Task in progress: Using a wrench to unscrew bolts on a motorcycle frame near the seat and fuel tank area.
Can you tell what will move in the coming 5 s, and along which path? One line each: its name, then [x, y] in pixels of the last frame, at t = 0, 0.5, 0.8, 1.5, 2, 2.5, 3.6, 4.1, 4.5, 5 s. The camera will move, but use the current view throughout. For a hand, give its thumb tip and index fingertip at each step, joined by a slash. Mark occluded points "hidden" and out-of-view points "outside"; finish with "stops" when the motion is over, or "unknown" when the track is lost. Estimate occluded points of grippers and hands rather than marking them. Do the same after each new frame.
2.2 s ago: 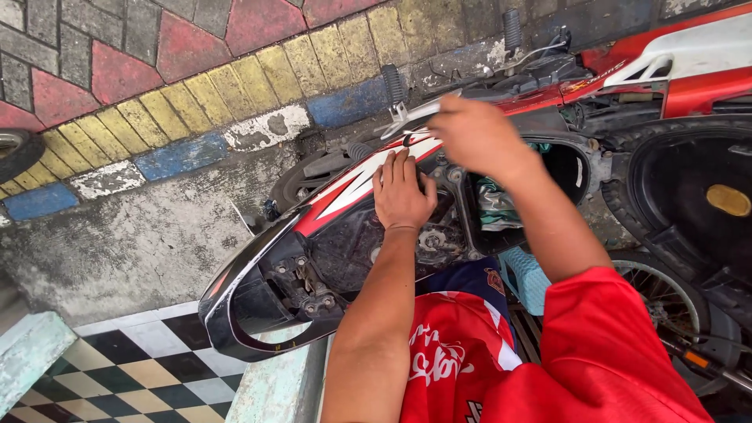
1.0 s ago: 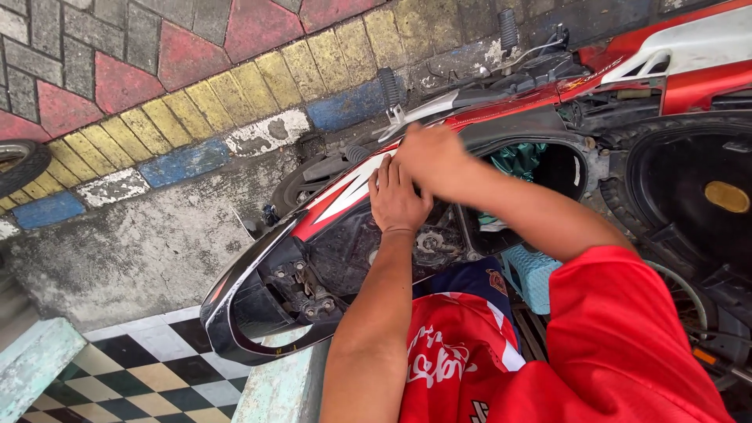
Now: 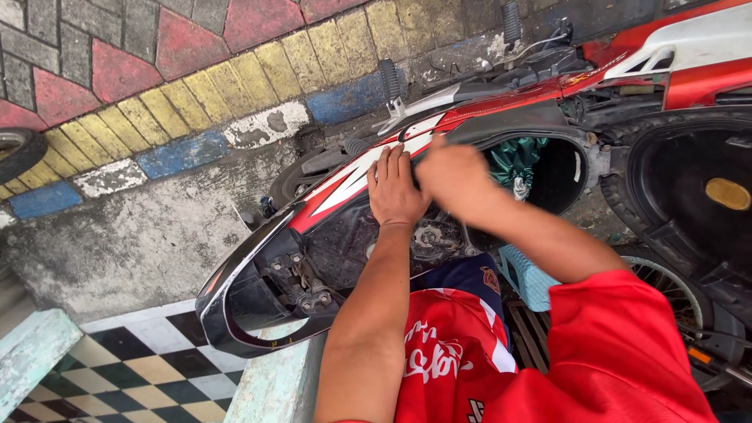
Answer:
silver wrench: [457, 146] [459, 146] [456, 147] [454, 143] [453, 141] [449, 147] [454, 150] [449, 134] [445, 121] [426, 139]
right hand: [431, 172]/[437, 171] [475, 147]/[473, 142] [471, 146]/[468, 141] [419, 166]/[417, 163] [470, 153]/[461, 138] [480, 144]/[463, 146] [475, 146]/[466, 146] [394, 163]/[388, 153] [463, 139]/[453, 130] [441, 153]/[437, 146]

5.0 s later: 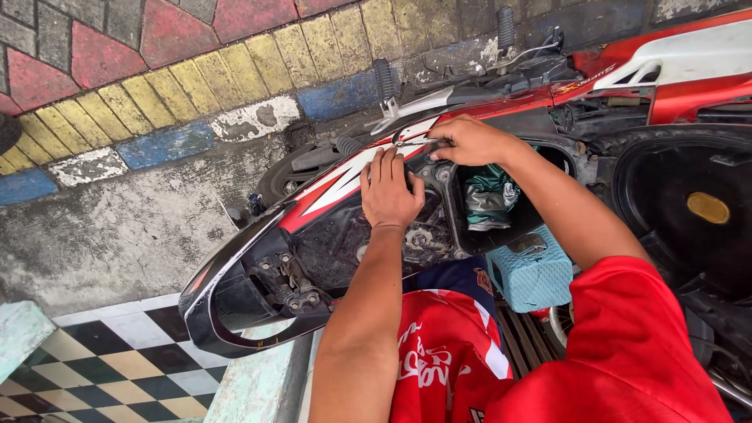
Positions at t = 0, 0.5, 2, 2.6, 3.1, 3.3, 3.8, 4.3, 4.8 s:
silver wrench: [421, 141] [417, 138] [420, 128] [431, 136] [442, 152] [441, 155] [446, 153] [451, 152] [439, 155]
right hand: [435, 157]/[431, 149] [433, 153]/[436, 148] [433, 152]/[433, 138] [450, 142]/[443, 135] [473, 149]/[450, 147] [476, 165]/[449, 156] [419, 135]/[406, 120] [475, 149]/[462, 147] [454, 169]/[455, 170]

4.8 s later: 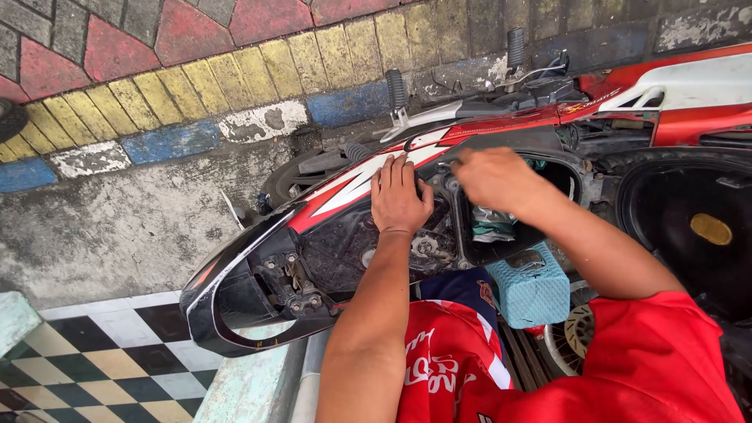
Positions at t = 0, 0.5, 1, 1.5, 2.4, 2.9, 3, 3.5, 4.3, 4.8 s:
silver wrench: [448, 163] [455, 161] [462, 159] [460, 159] [458, 158] [457, 156] [457, 155] [457, 153] [461, 163] [469, 149]
right hand: [463, 178]/[462, 179] [426, 137]/[422, 140] [484, 156]/[476, 155] [419, 177]/[420, 180] [478, 159]/[475, 162] [437, 185]/[439, 185] [409, 173]/[409, 171] [477, 152]/[465, 150] [483, 165]/[473, 163] [489, 152]/[482, 146]

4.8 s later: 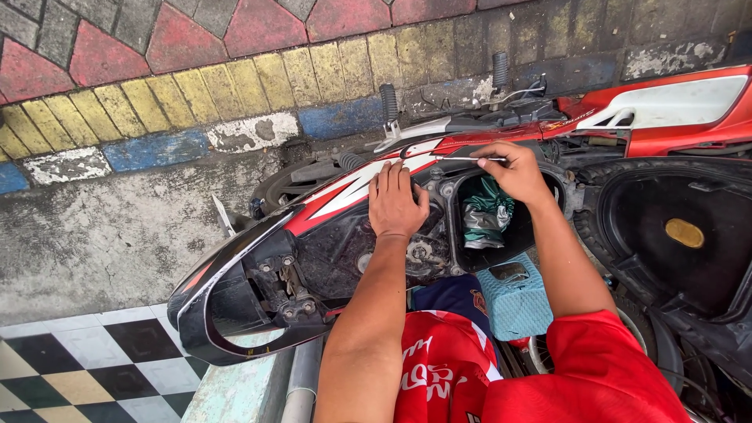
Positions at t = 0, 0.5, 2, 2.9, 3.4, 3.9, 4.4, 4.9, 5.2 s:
silver wrench: [462, 159] [456, 170] [466, 165] [461, 166] [460, 172] [458, 169] [460, 172] [457, 174] [468, 167]
right hand: [481, 162]/[474, 156] [474, 170]/[468, 169] [493, 167]/[487, 163] [485, 165]/[479, 164] [488, 174]/[478, 171] [486, 167]/[476, 168] [488, 171]/[477, 168] [480, 174]/[469, 175] [499, 165]/[490, 164]

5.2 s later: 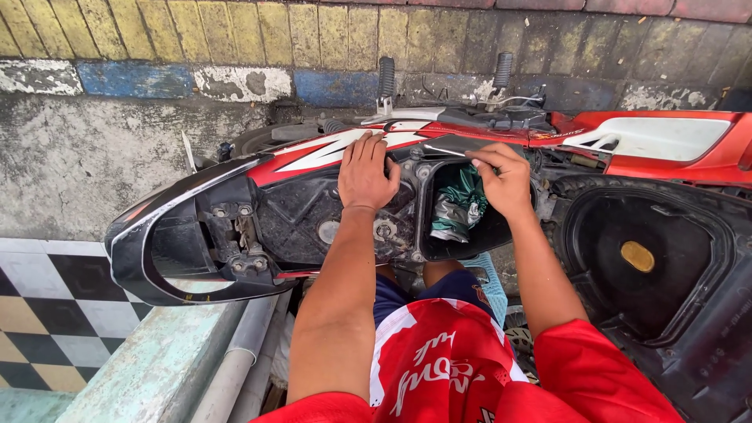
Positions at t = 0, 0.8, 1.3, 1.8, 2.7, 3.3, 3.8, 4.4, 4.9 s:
silver wrench: [448, 152] [437, 152] [444, 155] [435, 153] [451, 212] [414, 260] [402, 254] stops
left hand: [388, 158]/[385, 145] [388, 156]/[385, 143] [387, 157]/[385, 143] [387, 156]/[385, 142] [383, 151]/[380, 141] [374, 253]/[376, 234] [359, 273]/[365, 230] stops
right hand: [478, 157]/[469, 153] [458, 159]/[447, 157] [470, 164]/[463, 156] [457, 157]/[446, 156] [456, 233]/[460, 219] [415, 268]/[412, 263] [401, 263]/[396, 258] [408, 256]/[405, 249] [412, 262]/[407, 253]

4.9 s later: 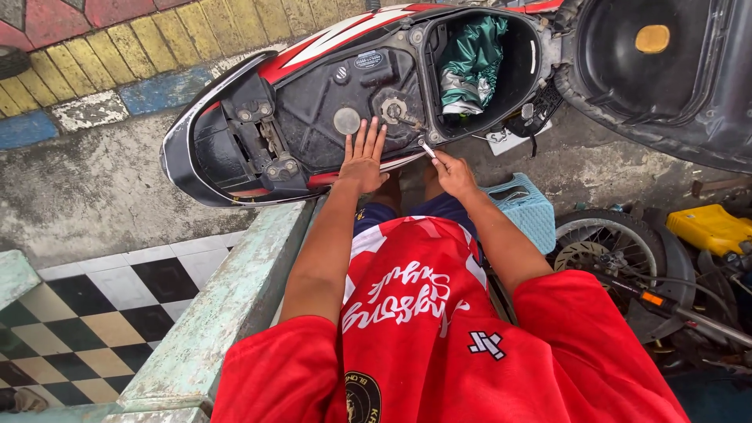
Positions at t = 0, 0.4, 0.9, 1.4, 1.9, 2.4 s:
silver wrench: [430, 153] [427, 164] [402, 150] [303, 159] [297, 157] [364, 135]
left hand: [388, 174]/[384, 126] [390, 175]/[385, 126] [282, 172]/[275, 155] [260, 177]/[250, 165] [260, 186]/[246, 171] [258, 186]/[243, 171]
right hand: [437, 159]/[430, 152] [433, 174]/[424, 173] [410, 158]/[405, 152] [302, 160]/[310, 157] [295, 156]/[303, 151] [365, 135]/[370, 132]

